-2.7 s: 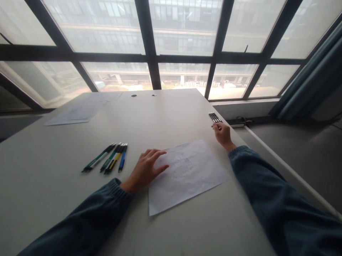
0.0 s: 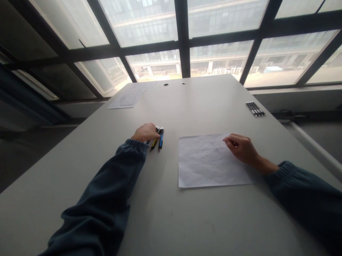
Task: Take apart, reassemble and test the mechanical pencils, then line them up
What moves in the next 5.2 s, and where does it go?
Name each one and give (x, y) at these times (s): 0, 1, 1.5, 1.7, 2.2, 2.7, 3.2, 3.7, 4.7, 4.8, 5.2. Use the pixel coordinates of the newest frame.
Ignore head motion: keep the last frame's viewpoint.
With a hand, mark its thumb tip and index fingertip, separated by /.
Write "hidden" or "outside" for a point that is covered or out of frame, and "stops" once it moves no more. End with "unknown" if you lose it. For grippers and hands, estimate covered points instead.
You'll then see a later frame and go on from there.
yellow mechanical pencil with black grip: (156, 142) (203, 151) (201, 142) (207, 138) (207, 136) stops
left hand: (159, 138)/(155, 138) (206, 150)/(202, 152) (203, 145)/(200, 141) (196, 139)/(194, 135) (192, 140)/(191, 137) stops
right hand: (226, 141)/(225, 146) (215, 144)/(211, 138) (211, 150)/(207, 146) (217, 143)/(213, 139) (223, 136)/(223, 136) stops

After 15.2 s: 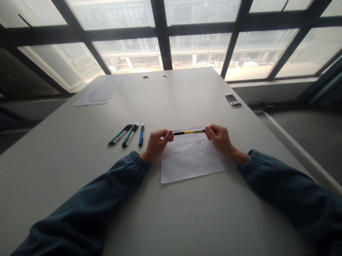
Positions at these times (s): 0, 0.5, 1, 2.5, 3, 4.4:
right hand: (205, 127)/(206, 135) (205, 127)/(206, 136) (206, 127)/(207, 136) (206, 126)/(209, 139) (206, 126)/(208, 137) (197, 139)/(197, 141)

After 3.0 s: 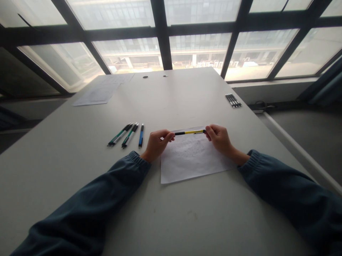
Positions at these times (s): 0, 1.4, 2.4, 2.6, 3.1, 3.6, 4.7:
left hand: (174, 133)/(173, 140) (173, 134)/(171, 143) (175, 134)/(174, 129) (174, 134)/(175, 133) (175, 135)/(175, 134) (176, 135)/(173, 142) (177, 136)/(177, 134)
right hand: (206, 126)/(207, 137) (196, 139)/(197, 141) (199, 136)/(199, 139) (199, 136)/(199, 139) (198, 138)/(198, 135) stops

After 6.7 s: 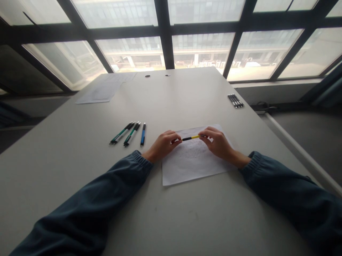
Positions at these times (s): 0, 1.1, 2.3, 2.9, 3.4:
yellow mechanical pencil with black grip: (195, 137) (202, 132) (198, 136) stops
thin inner lead tube: hidden (185, 134) (189, 141) (193, 142) (193, 142)
left hand: (182, 142)/(180, 142) (178, 137)/(178, 138) (179, 143)/(180, 144) (177, 135)/(178, 133) (178, 140)/(183, 134)
right hand: (201, 137)/(199, 137) (210, 131)/(206, 132) (201, 139)/(200, 142) (201, 135)/(204, 141) (201, 135)/(205, 141)

